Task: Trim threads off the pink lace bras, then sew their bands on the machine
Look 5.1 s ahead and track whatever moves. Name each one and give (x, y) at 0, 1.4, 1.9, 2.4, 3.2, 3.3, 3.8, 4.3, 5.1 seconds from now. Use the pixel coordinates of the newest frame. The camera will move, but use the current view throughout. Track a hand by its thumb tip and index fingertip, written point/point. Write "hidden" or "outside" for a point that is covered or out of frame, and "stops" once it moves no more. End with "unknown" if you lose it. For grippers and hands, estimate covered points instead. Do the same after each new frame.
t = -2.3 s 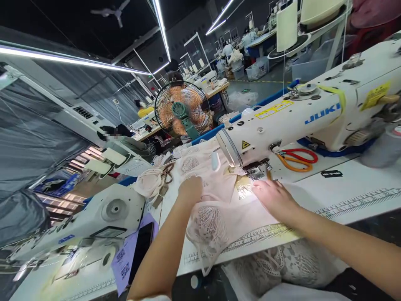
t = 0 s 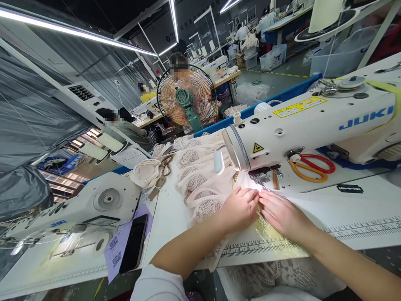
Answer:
pale pink lace bra: (210, 199) (206, 187) (198, 160) stops
pale pink lace bra: hidden (275, 278) (307, 297) (274, 255) (218, 211) (206, 210) (209, 198) (205, 197) (205, 197)
left hand: (258, 211)/(259, 199) (223, 224)/(217, 210) (264, 300)/(262, 265) (204, 239)/(214, 238) (196, 209)/(204, 203) (241, 218)/(246, 211) (261, 209)/(252, 194) (260, 198)/(249, 188) (251, 192)/(250, 186)
right hand: (265, 209)/(255, 200) (316, 259)/(312, 256) unknown

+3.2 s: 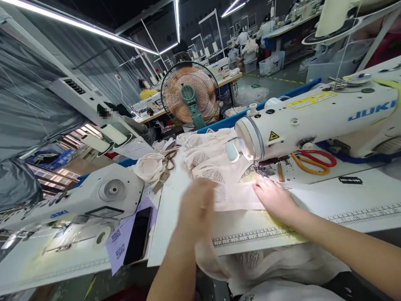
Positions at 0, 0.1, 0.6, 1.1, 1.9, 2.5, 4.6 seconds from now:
pale pink lace bra: (226, 201) (213, 201) (215, 190) (211, 190) (211, 190) (212, 189) (236, 213)
left hand: (213, 192)/(219, 187) (255, 202)/(258, 197) (269, 198)/(259, 185) (268, 188)/(256, 179) (259, 183)/(257, 178) (253, 191)/(262, 186) unknown
right hand: (264, 193)/(256, 193) (261, 194)/(253, 191) (283, 214)/(272, 203) (277, 212)/(267, 200) (268, 206)/(260, 195) (268, 205)/(261, 196) (338, 283)/(337, 275)

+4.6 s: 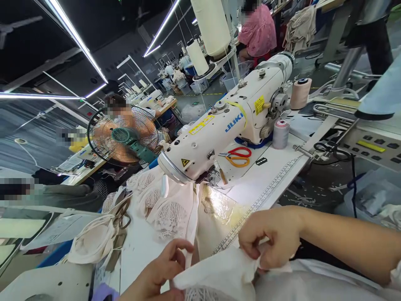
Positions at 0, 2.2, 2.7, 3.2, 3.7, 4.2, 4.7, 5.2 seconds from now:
pale pink lace bra: (197, 247) (199, 215) (193, 239) (195, 244) (197, 244) (200, 241) stops
right hand: (261, 271)/(260, 264) (245, 203)/(245, 203) (218, 212)/(217, 209) (219, 233)/(209, 224) (218, 230)/(208, 223) (221, 227)/(211, 223) (220, 228)/(212, 223) (232, 239)/(221, 233)

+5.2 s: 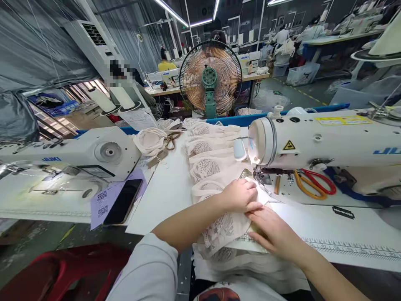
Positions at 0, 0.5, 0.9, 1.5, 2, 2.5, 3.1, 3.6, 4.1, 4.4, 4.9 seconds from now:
pale pink lace bra: (221, 205) (221, 201) (220, 201) (220, 198) (219, 197) (219, 197) (217, 191) (214, 183) (216, 177) (220, 170) (218, 173)
left hand: (263, 207)/(254, 195) (261, 201)/(253, 188) (260, 203)/(253, 188) (260, 197)/(252, 183) (259, 197)/(252, 184) (260, 199)/(254, 183) (259, 197)/(253, 188) (252, 193)/(257, 192) (252, 188)/(257, 189) (245, 181)/(259, 183) (252, 183)/(258, 185)
right hand: (252, 232)/(244, 218) (254, 225)/(246, 212) (264, 215)/(260, 205) (260, 215)/(257, 205) (261, 214)/(257, 204) (261, 215)/(258, 202) (259, 211)/(255, 199) (261, 212)/(257, 202) stops

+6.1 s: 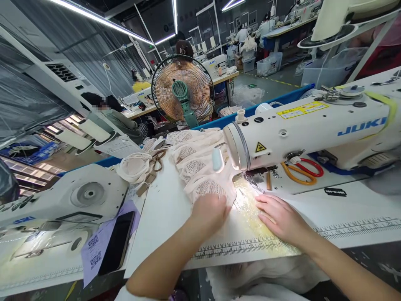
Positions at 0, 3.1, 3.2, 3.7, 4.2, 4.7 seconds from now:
pale pink lace bra: (210, 180) (202, 168) stops
pale pink lace bra: hidden (215, 227) (213, 230) (216, 214) (208, 211) (207, 210)
left hand: (227, 206)/(221, 206) (188, 219)/(193, 205) (180, 220)/(184, 207) (210, 224)/(217, 216) (254, 204)/(246, 188) (253, 199)/(247, 186)

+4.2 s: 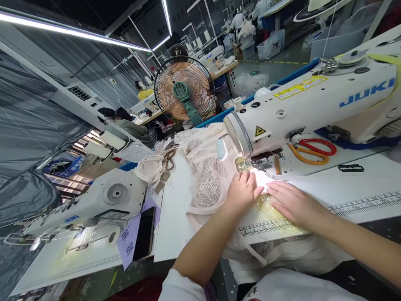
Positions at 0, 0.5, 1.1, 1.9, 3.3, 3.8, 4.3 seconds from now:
left hand: (263, 188)/(254, 175) (261, 184)/(254, 172) (259, 186)/(254, 175) (259, 184)/(255, 176) (252, 187)/(256, 185) (247, 178)/(250, 177) (242, 173)/(246, 171)
right hand: (271, 201)/(263, 193) (275, 206)/(266, 196) (274, 203)/(269, 195) (272, 212)/(267, 201) (266, 204)/(260, 195) (267, 203)/(261, 198) (262, 208)/(256, 205)

